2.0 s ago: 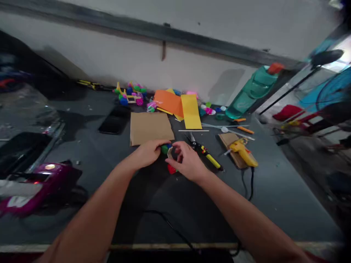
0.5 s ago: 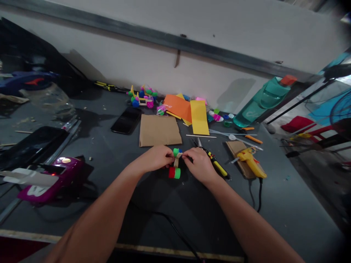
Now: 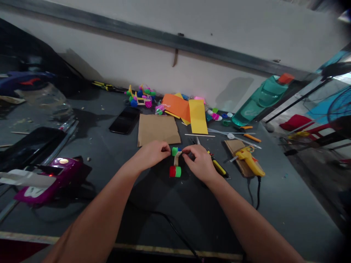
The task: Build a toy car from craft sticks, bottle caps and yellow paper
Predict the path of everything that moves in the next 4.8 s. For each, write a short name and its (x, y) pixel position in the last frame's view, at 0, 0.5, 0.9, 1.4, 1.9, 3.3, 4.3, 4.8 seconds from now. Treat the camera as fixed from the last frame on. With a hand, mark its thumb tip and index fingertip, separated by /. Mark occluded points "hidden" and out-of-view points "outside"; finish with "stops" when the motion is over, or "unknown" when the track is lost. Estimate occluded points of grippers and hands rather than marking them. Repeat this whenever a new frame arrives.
toy car of craft sticks and bottle caps: (176, 162) (176, 161) (175, 163) (176, 163) (175, 163) (177, 158) (181, 153) (180, 153)
left hand: (170, 153)/(170, 155) (172, 157)/(180, 149) (179, 157)/(183, 148) (180, 156)/(182, 149) (169, 157)/(182, 149) (170, 153)/(170, 150) (175, 160)/(174, 150) (174, 158)/(173, 150)
right hand: (185, 154)/(183, 153) (183, 153)/(177, 150) (181, 153)/(175, 152) (180, 153)/(175, 154) (180, 156)/(176, 147) (175, 172)/(181, 154) (186, 150)/(182, 142) (253, 159)/(265, 154)

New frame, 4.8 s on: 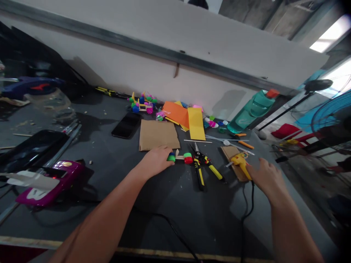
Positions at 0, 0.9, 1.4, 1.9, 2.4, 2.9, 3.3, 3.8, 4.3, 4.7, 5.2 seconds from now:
yellow hot glue gun: (241, 163) (241, 162) (260, 160) (202, 160) (207, 160) stops
right hand: (248, 164)/(258, 160) (238, 165)/(246, 162) (252, 163)/(252, 159) (198, 158)/(194, 167) (198, 157)/(195, 169) stops

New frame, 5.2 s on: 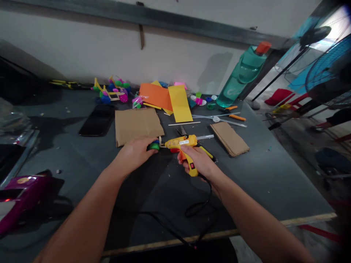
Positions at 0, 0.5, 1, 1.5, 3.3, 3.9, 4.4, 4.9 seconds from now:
yellow hot glue gun: (185, 147) (192, 143) (213, 132) (186, 150) hidden (234, 141) (236, 143) (236, 143)
left hand: (155, 149)/(159, 141) (155, 149)/(158, 139) (156, 150)/(159, 140) (155, 150)/(158, 142) (154, 148)/(158, 138) (146, 143)/(157, 134) (150, 140)/(154, 136) (152, 140)/(158, 136)
right hand: (180, 144)/(179, 159) (188, 141)/(186, 156) (218, 128)/(214, 144) (179, 151)/(180, 163) unknown

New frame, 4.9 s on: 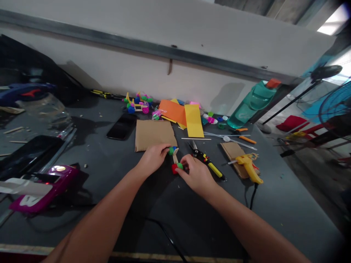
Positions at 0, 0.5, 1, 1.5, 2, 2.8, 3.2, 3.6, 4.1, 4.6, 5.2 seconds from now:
left hand: (168, 149)/(173, 146) (166, 150)/(174, 146) (144, 124)/(143, 139) (160, 152)/(172, 143) (168, 153)/(173, 146) (168, 155)/(173, 151) (168, 154)/(173, 150) (168, 153)/(172, 149) (167, 153)/(173, 149) (167, 153)/(172, 150) (167, 153)/(171, 146)
right hand: (178, 169)/(182, 165) (182, 167)/(184, 165) (197, 159)/(191, 154) (174, 170)/(183, 165) (185, 161)/(185, 154) (176, 147)/(171, 150) (176, 147)/(171, 150) (175, 147)/(171, 149) (175, 147)/(171, 149) (175, 149)/(170, 148) (184, 163)/(182, 150)

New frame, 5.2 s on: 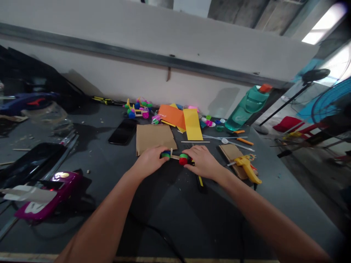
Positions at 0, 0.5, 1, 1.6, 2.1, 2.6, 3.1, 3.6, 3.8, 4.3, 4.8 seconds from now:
yellow paper sheet: (192, 124) (192, 124) (192, 124) (196, 122) (189, 160) (180, 163) (170, 196) (161, 188) (158, 186) (159, 180) (158, 177)
left hand: (168, 157)/(171, 150) (168, 155)/(171, 149) (161, 143)/(162, 137) (170, 154)/(179, 150) (177, 148)/(180, 141) (175, 157)/(172, 150) (156, 201)/(160, 186) (166, 203)/(169, 194) (164, 198)/(168, 193) (145, 190)/(147, 191) (138, 184)/(139, 189)
right hand: (185, 166)/(182, 154) (184, 163)/(182, 153) (201, 138)/(200, 135) (203, 127)/(199, 126) (205, 155)/(197, 145) (210, 165)/(211, 154) (192, 181)/(186, 171) (186, 183)/(182, 171) (179, 203)/(175, 188) (180, 182)/(182, 184) (180, 173)/(183, 176)

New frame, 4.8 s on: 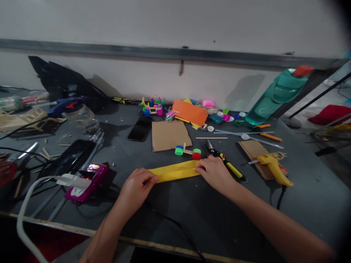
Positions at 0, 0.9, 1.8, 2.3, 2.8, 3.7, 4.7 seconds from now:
left hand: (156, 178)/(157, 182) (152, 175)/(148, 181) (174, 176)/(175, 177) (174, 174)/(173, 179) (173, 176)/(172, 181) (172, 177)/(171, 182) (181, 188)/(189, 178)
right hand: (195, 169)/(199, 172) (196, 171)/(201, 174) (194, 172)/(197, 175) (195, 173)/(198, 177) (194, 174)/(201, 177) (195, 176)/(201, 178) (196, 173)/(202, 176)

